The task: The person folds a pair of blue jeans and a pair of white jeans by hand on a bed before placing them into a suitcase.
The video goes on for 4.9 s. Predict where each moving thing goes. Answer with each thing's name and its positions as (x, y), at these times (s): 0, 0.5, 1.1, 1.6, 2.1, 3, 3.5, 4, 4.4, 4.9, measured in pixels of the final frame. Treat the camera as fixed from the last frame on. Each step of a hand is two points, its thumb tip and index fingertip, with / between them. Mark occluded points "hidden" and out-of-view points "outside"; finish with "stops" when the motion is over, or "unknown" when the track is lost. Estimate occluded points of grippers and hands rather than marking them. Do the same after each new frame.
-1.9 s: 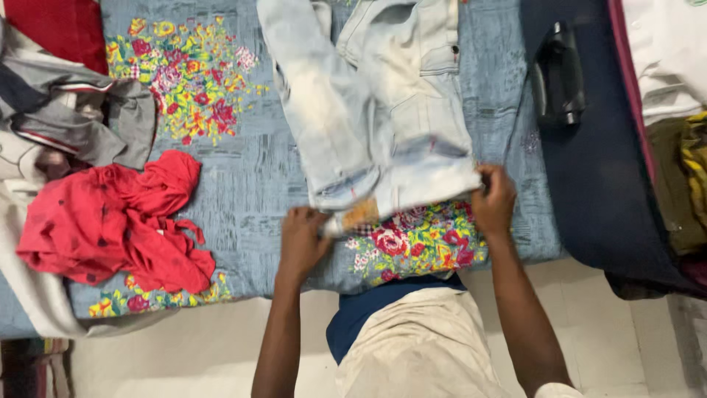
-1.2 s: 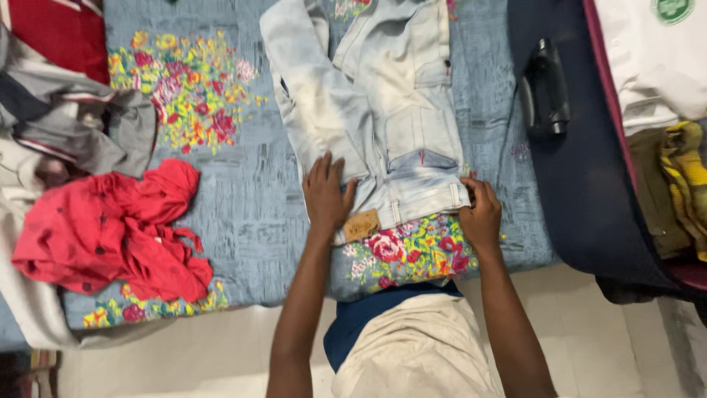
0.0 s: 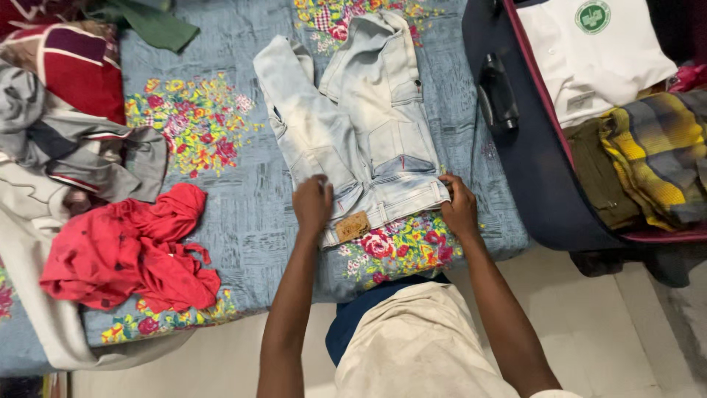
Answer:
light blue faded jeans: (351, 124) (350, 134) (333, 126) (352, 182) (349, 197) (398, 245) (455, 268) (484, 230) (390, 243) (381, 226)
left hand: (329, 187)/(322, 180) (371, 255)/(358, 205) (347, 210)/(348, 185) (355, 297)/(358, 278) (288, 212)/(262, 185) (336, 214)/(303, 186) (390, 216)/(379, 174) (390, 324)/(381, 303) (348, 271)/(337, 223) (288, 191)/(282, 191)
right hand: (446, 197)/(443, 180) (447, 196)/(444, 182) (370, 181)/(369, 145) (373, 208)/(377, 182) (412, 250)/(411, 220) (538, 272)/(514, 255) (608, 258)/(607, 239) (485, 174)/(478, 137) (392, 165)/(395, 133) (439, 155)/(440, 132)

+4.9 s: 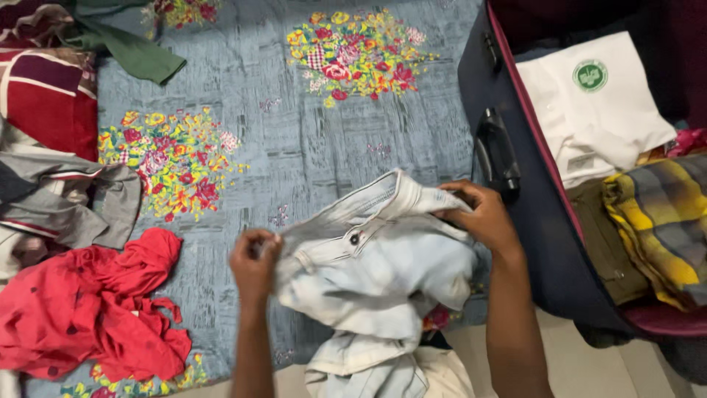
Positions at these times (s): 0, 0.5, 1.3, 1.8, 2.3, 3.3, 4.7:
light blue faded jeans: (376, 282) (323, 219) (335, 197) (331, 207) (327, 210) (329, 201) (335, 191)
left hand: (277, 240)/(271, 239) (286, 175)/(245, 158) (271, 288)/(261, 292) (275, 317)/(265, 300) (305, 378)/(287, 333) (278, 376)/(280, 371) (261, 127)/(255, 121)
right hand: (440, 211)/(440, 185) (400, 174)/(412, 173) (448, 221)/(461, 212) (471, 219)/(483, 204) (323, 305)/(325, 298) (403, 236)/(410, 218) (370, 100)/(377, 92)

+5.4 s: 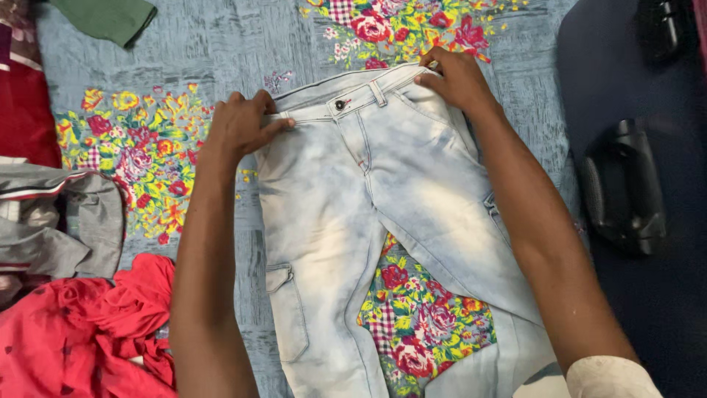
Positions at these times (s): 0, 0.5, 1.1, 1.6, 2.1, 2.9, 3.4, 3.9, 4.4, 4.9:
light blue faded jeans: (373, 221) (367, 191) (373, 221) (374, 204) (369, 202) (375, 226) (367, 218) (363, 202) (369, 168) (370, 192)
left hand: (294, 131)/(269, 116) (268, 54)/(228, 25) (301, 302)/(279, 307) (285, 344)/(282, 339) outside/(301, 394) outside outside outside outside/(293, 395) (447, 386)/(424, 362)
right hand: (415, 84)/(424, 62) (400, 47)/(418, 3) (503, 263)/(529, 247) (547, 259)/(572, 243) (515, 321)/(546, 296) (363, 394)/(360, 378) outside/(346, 364) outside/(348, 397) (421, 372)/(415, 347) (537, 303)/(569, 288)

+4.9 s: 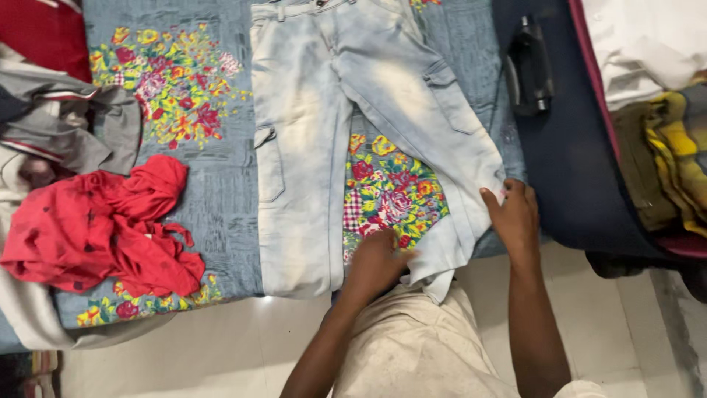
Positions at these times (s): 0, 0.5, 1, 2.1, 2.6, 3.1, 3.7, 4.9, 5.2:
light blue faded jeans: (345, 111) (364, 109) (357, 113) (366, 114) (370, 106) (351, 110) (353, 122) (301, 159) (304, 148)
left hand: (407, 255)/(390, 243) (505, 303)/(506, 299) (487, 256)/(469, 244) (482, 117)/(451, 95) (458, 218)/(438, 203) (422, 260)/(426, 230) (426, 287)/(421, 265) (285, 304)/(274, 296) (300, 301)/(295, 302)
right hand: (483, 192)/(511, 182) (499, 221)/(500, 210) (522, 242)/(526, 238) (523, 256)/(523, 243) (460, 235)/(459, 221) (462, 146)/(484, 130) (449, 68)/(452, 86) (326, 71)/(339, 51) (338, 69)/(352, 68)

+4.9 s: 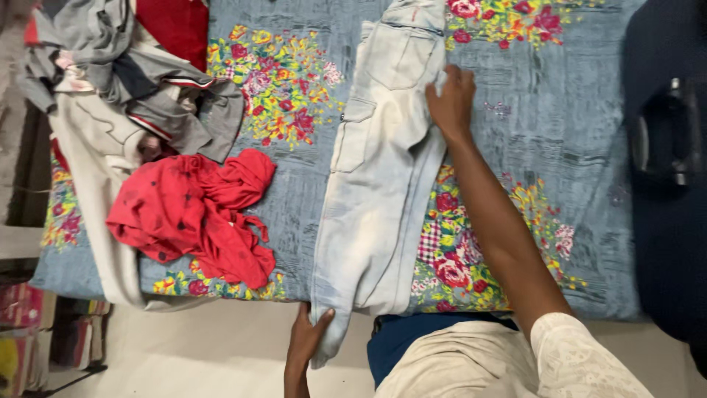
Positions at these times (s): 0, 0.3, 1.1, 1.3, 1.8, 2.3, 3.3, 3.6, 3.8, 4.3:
light blue faded jeans: (378, 171) (382, 160) (415, 215) (419, 234) (359, 285) (409, 154) (408, 171) (405, 169) (389, 170) (379, 166)
left hand: (330, 311)/(319, 298) (345, 311)/(337, 309) (243, 310)/(230, 298) (230, 287)/(213, 274) (194, 161)/(159, 137) (399, 90)/(391, 47) (419, 270)/(384, 256) (411, 269)/(377, 248) (360, 268)/(334, 252) (342, 199)/(315, 188)
right hand: (424, 88)/(442, 71) (435, 88)/(447, 88) (560, 96)/(547, 86) (588, 129)/(573, 117) (579, 286)/(589, 261) (502, 318)/(510, 303) (479, 256)/(499, 237) (480, 247)/(488, 243) (451, 271)/(457, 266) (479, 226)/(485, 219)

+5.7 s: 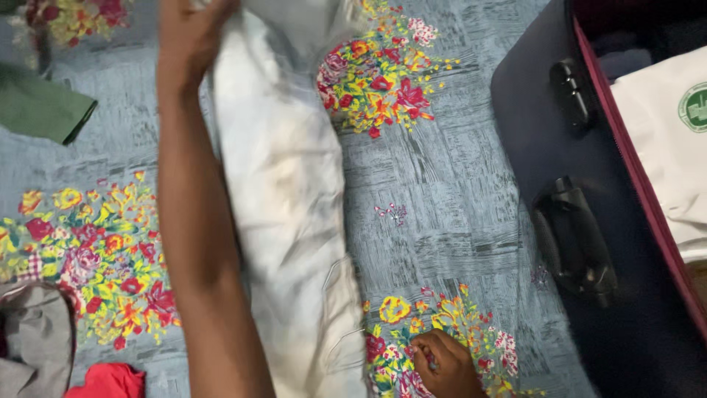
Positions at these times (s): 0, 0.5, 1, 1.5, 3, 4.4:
light blue faded jeans: (289, 210) (315, 241) (314, 253) (311, 284) (278, 294) (261, 266)
left hand: (237, 14)/outside (281, 253)/(243, 223) outside outside (237, 359)/(200, 356) (187, 319)/(177, 326)
right hand: (418, 347)/(417, 341) (410, 340)/(410, 335) (400, 336)/(400, 319) (378, 358)/(379, 327) (366, 83)/(378, 65) (336, 90)/(342, 72)

